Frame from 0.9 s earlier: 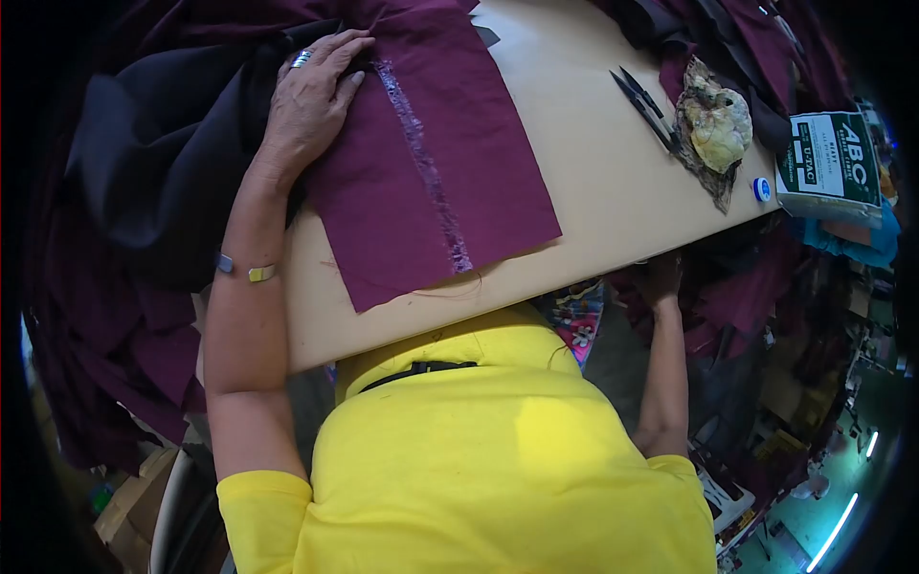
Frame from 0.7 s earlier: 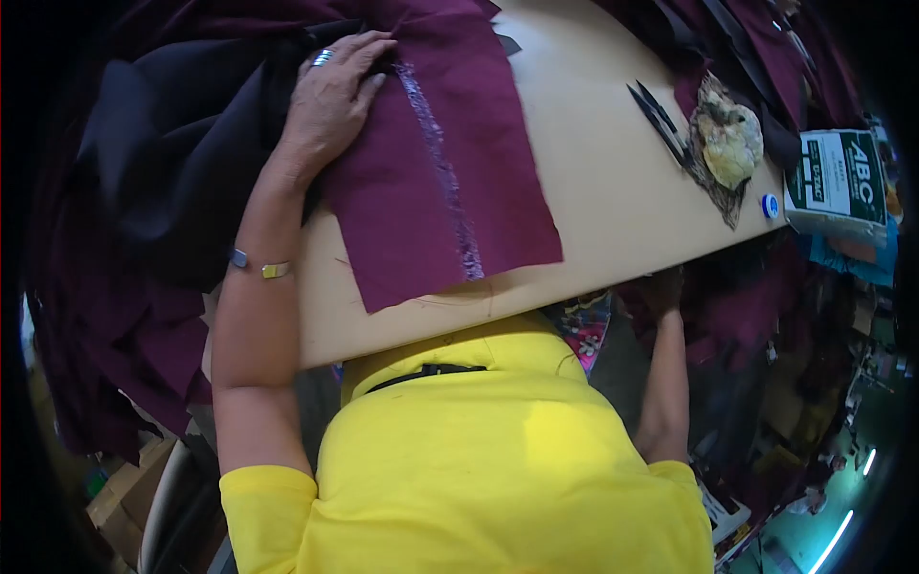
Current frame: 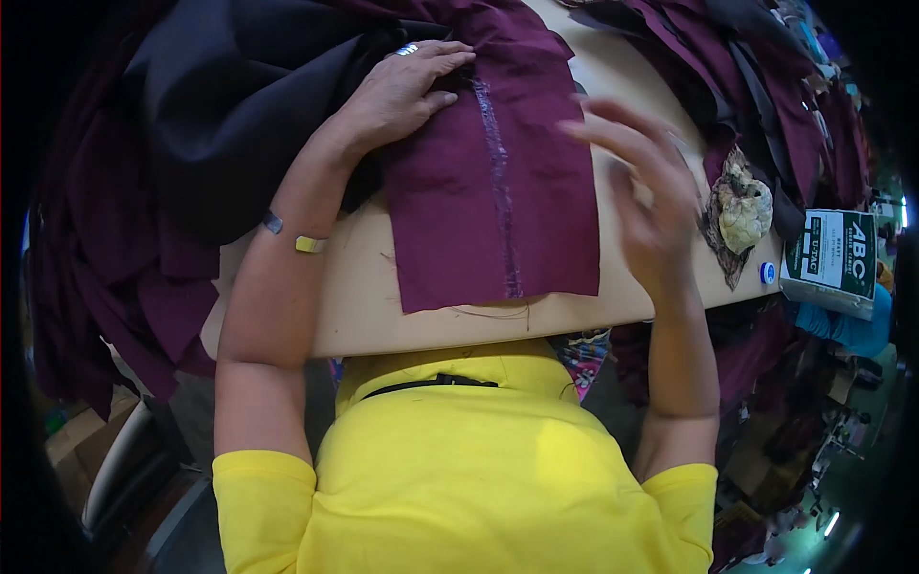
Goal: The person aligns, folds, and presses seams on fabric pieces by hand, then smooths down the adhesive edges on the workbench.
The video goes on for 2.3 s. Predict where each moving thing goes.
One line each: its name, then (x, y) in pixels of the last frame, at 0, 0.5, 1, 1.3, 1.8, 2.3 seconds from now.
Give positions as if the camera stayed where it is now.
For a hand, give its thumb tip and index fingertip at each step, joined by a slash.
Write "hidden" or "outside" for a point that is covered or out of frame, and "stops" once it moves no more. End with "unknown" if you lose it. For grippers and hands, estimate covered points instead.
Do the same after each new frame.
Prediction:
maroon fabric piece with frayed seam: (495, 161) (497, 166) (491, 171) (491, 175) (492, 175) (482, 140)
left hand: (451, 92)/(477, 51) (455, 90)/(473, 53) (451, 98)/(470, 59) (452, 97)/(471, 58) (450, 98)/(469, 57) (438, 83)/(458, 34)
right hand: (621, 169)/(592, 134) (507, 111)/(469, 100) (523, 173)/(484, 154) (536, 299)/(513, 265) (531, 300)/(519, 278) (542, 257)/(514, 236)

